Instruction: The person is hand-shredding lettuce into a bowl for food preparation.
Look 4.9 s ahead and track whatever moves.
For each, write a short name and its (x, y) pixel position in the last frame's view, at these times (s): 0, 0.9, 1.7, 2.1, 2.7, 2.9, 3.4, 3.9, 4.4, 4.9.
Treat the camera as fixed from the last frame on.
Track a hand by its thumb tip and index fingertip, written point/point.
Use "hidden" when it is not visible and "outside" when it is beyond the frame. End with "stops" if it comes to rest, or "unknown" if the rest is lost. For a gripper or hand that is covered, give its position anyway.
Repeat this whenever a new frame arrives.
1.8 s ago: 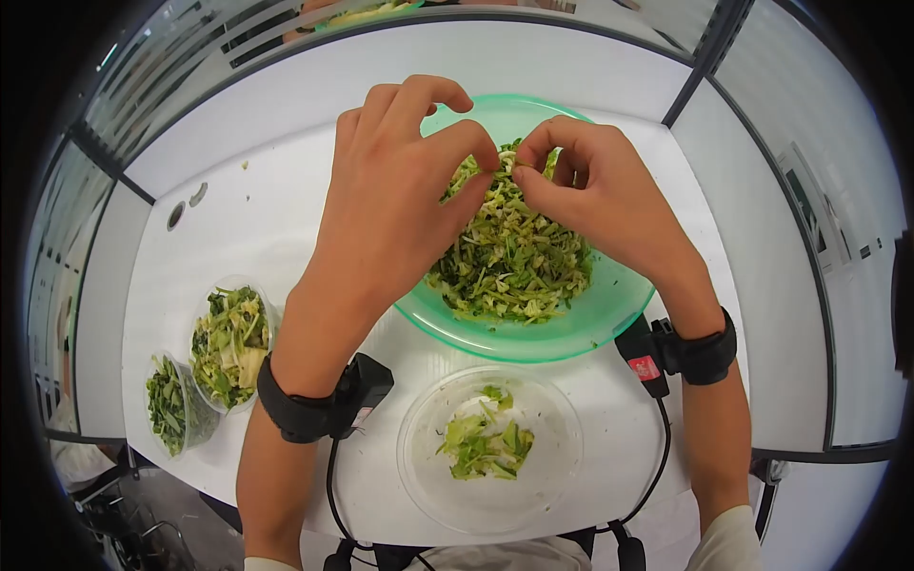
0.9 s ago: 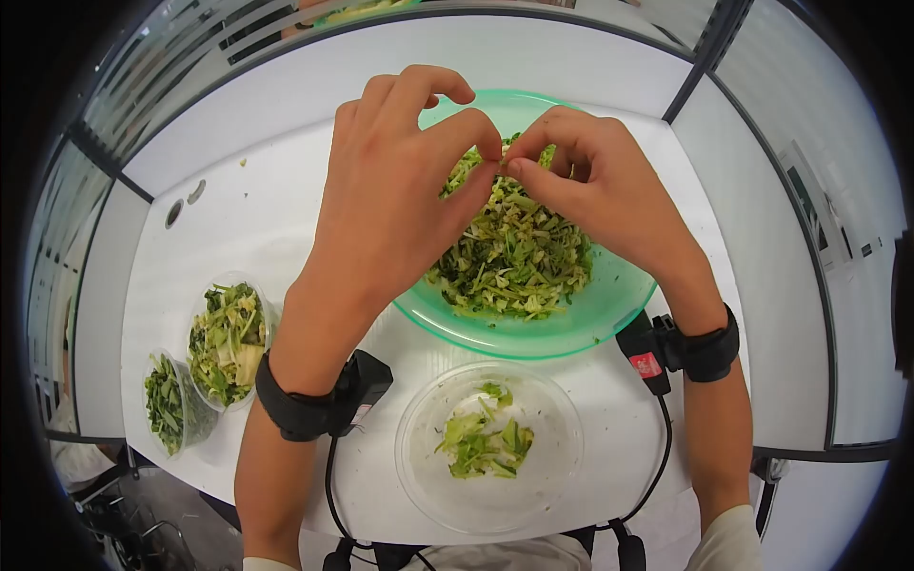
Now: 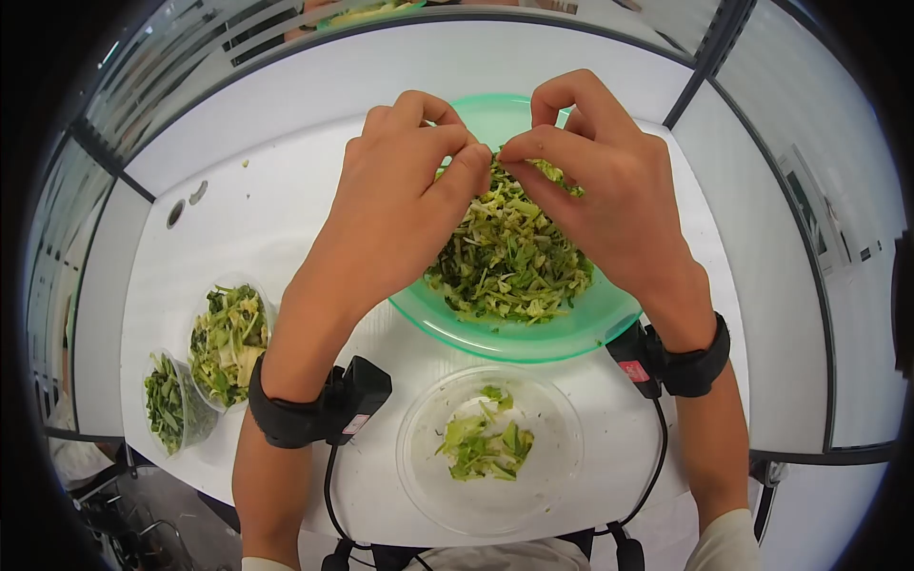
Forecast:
small lettuce piece: (494, 154) hidden (502, 169) stops
left hand: (478, 160)/(467, 180) (475, 187)/(481, 173) (476, 172)/(475, 152) (479, 187)/(477, 172) (484, 187)/(475, 160) (481, 181)/(471, 164) (480, 191)/(478, 180) (479, 184)/(482, 157) (475, 178)/(470, 162) (472, 173)/(473, 157)
right hand: (521, 165)/(522, 154) (542, 156)/(549, 152) (519, 186)/(519, 177) (532, 160)/(532, 151) (535, 158)/(532, 149) (518, 175)/(517, 164) (520, 166)/(525, 170) (510, 177)/(514, 171) (511, 168)/(514, 173) (510, 183)/(511, 173)

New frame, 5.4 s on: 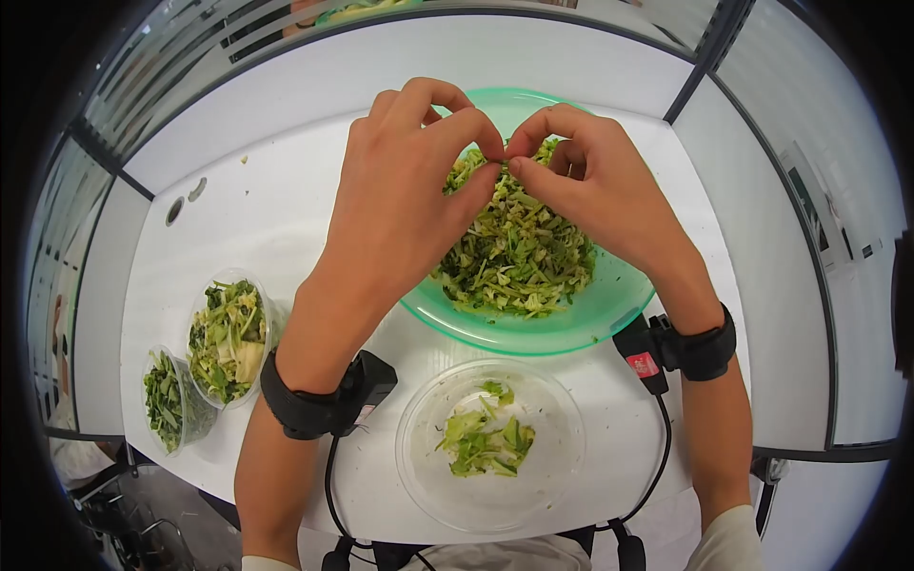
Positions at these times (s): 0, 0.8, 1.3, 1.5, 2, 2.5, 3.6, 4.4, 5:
left hand: (474, 170)/(478, 150) (475, 154)/(478, 135) (480, 201)/(494, 178) (484, 209)/(502, 188) (486, 223)/(501, 200) (454, 188)/(487, 170) (477, 182)/(475, 160) (483, 167)/(480, 152) (482, 168)/(479, 152)
right hand: (520, 169)/(520, 162) (518, 154)/(522, 160) (536, 159)/(513, 154) (544, 146)/(521, 142) (544, 150)/(522, 149) (529, 159)/(511, 154) (513, 175)/(515, 175) (516, 158)/(513, 172) (514, 163)/(515, 171)

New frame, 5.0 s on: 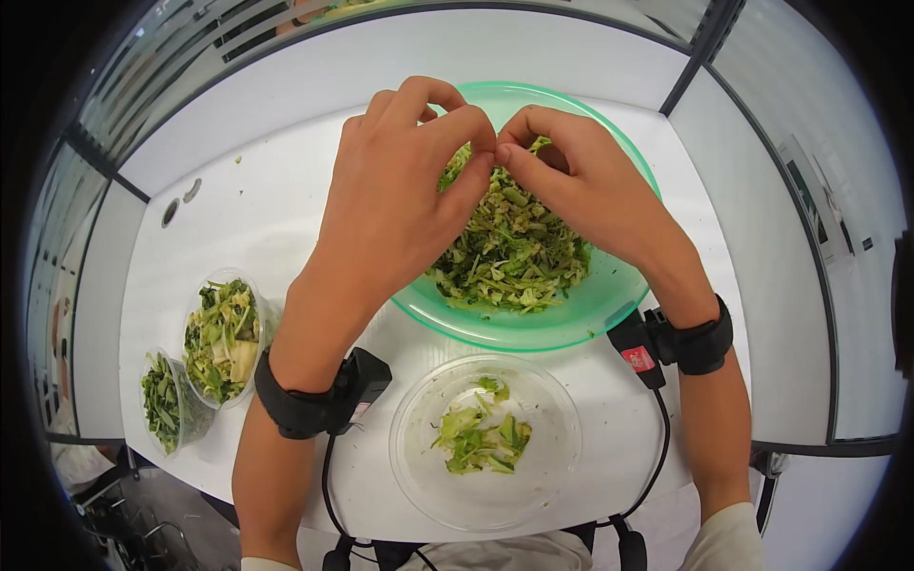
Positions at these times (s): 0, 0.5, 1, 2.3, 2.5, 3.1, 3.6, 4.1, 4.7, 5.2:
small lettuce piece: (494, 153) (477, 146) hidden (477, 141) hidden hidden hidden hidden hidden hidden
left hand: (473, 161)/(470, 145) (462, 144)/(465, 151) (469, 130)/(468, 120) (467, 138)/(467, 144) (466, 139)/(460, 148) (465, 195)/(510, 174) (463, 204)/(499, 185) (469, 203)/(478, 178) (467, 179)/(467, 149) (473, 166)/(468, 146)
right hand: (505, 155)/(507, 163) (489, 163)/(505, 150) (508, 143)/(513, 141) (495, 150)/(500, 138) (507, 137)/(520, 130) (567, 129)/(536, 111) (549, 131)/(535, 120) (529, 167)/(512, 169) (510, 176)/(509, 157) (510, 168)/(512, 150)

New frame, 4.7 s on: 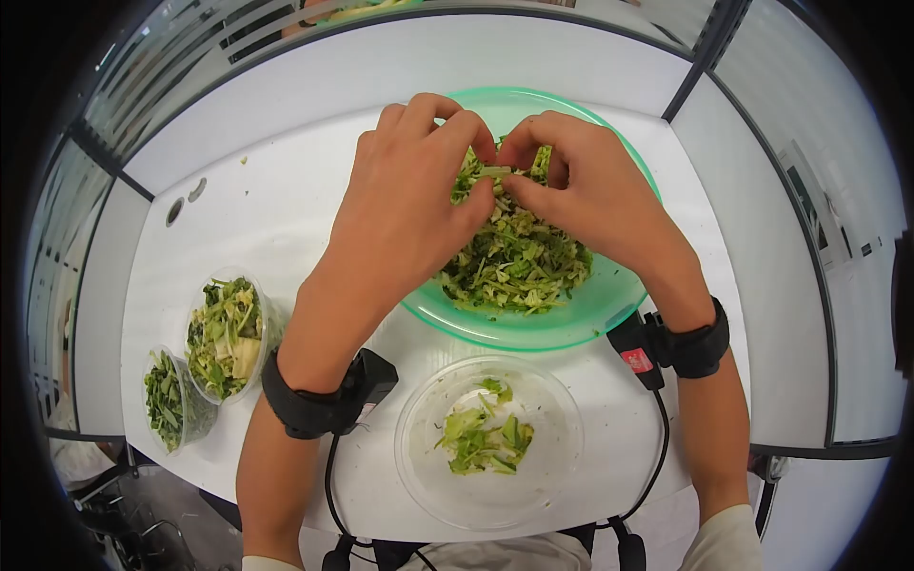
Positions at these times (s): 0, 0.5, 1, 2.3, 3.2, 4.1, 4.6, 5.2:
pale green lettuce stem piece: (496, 171) (500, 164) (501, 150) hidden hidden hidden hidden hidden
left hand: (472, 185)/(472, 156) (478, 173)/(473, 152) (479, 166)/(469, 149) (472, 166)/(468, 150) (461, 182)/(477, 171) (471, 211)/(482, 192) (466, 182)/(474, 159) (468, 169)/(472, 151)
right hand: (514, 183)/(513, 163) (515, 175)/(516, 157) (512, 163)/(515, 150) (527, 148)/(514, 122) (528, 147)/(505, 124) (529, 164)/(522, 160) (508, 181)/(512, 181) (510, 160)/(509, 166)

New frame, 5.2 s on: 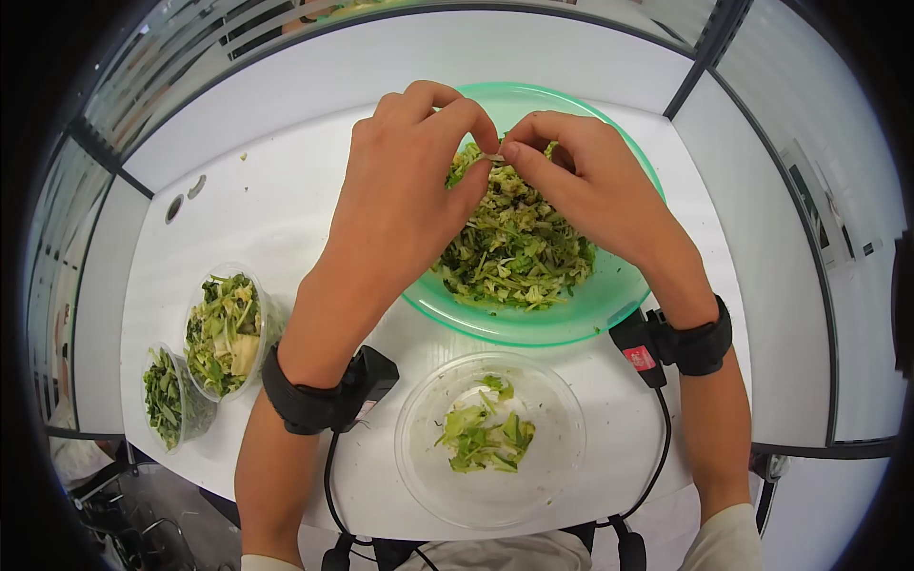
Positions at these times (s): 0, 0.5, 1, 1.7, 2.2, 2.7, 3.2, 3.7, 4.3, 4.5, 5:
left hand: (470, 163)/(475, 145) (472, 164)/(473, 144) (475, 169)/(468, 157) (495, 221)/(512, 189) (494, 201)/(495, 181) (474, 225)/(484, 213) (474, 174)/(475, 155) (473, 169)/(475, 148) (467, 183)/(462, 171) (463, 179)/(463, 168) (470, 198)/(479, 193)
right hand: (512, 154)/(511, 160) (509, 161)/(513, 161) (511, 165)/(517, 164) (535, 146)/(523, 127) (530, 136)/(524, 132) (533, 141)/(525, 138) (512, 149)/(523, 167) (513, 163)/(514, 163) (502, 178)/(507, 172) (500, 179)/(511, 173) (530, 154)/(516, 125)

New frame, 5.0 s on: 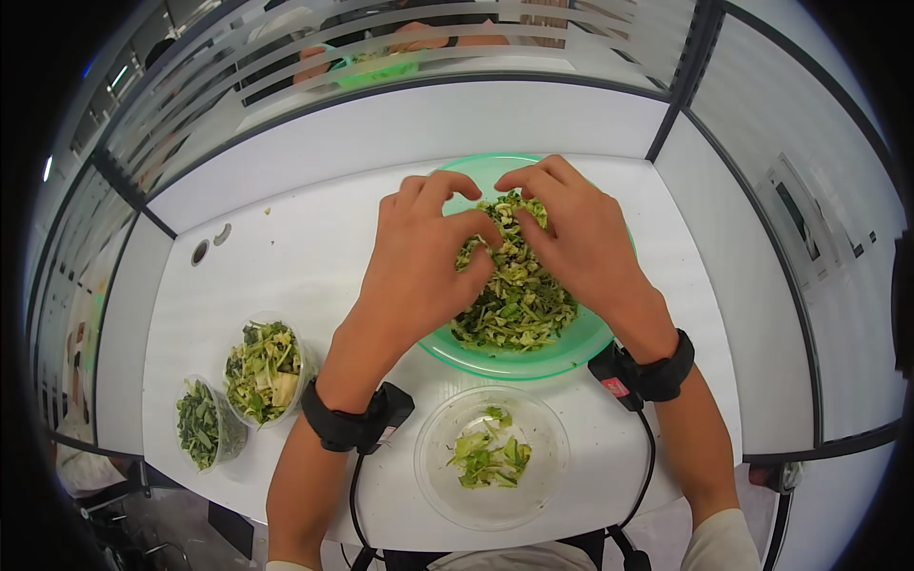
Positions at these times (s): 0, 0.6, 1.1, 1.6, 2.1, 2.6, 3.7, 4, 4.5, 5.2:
left hand: (475, 254)/(482, 250) (476, 269)/(483, 256) (484, 278)/(505, 258) (486, 275)/(494, 260) (487, 272)/(495, 258) (489, 277)/(495, 265) (482, 227)/(479, 209) (482, 225)/(479, 206) stops
right hand: (522, 214)/(510, 190) (522, 209)/(512, 208) (522, 210)/(512, 211) (512, 207)/(512, 208) (507, 203)/(515, 208) (508, 205)/(513, 209) (509, 218)/(513, 219) (507, 215)/(511, 218) stops

